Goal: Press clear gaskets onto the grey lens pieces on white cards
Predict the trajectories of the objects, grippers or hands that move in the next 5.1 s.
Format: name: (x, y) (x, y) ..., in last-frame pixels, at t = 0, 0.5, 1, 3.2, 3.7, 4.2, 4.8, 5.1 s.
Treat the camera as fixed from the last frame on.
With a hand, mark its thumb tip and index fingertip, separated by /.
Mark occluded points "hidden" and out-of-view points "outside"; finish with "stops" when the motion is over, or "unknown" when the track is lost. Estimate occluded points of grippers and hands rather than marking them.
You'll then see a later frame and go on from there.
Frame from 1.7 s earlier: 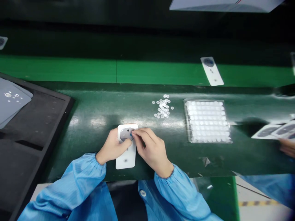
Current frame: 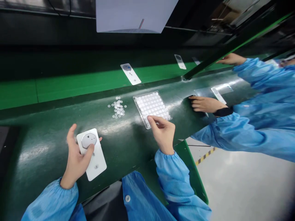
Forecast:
white card with grey lens piece: (92, 154) (91, 157) (92, 156) hidden hidden (81, 147) stops
small clear gasket: (148, 117) (99, 144) (99, 144) hidden hidden hidden (82, 135) (84, 135)
left hand: (95, 144)/(77, 125) (101, 148)/(101, 142) (99, 149)/(94, 131) unknown
right hand: (146, 118)/(145, 120) (100, 144)/(101, 149) (100, 145)/(101, 148) unknown

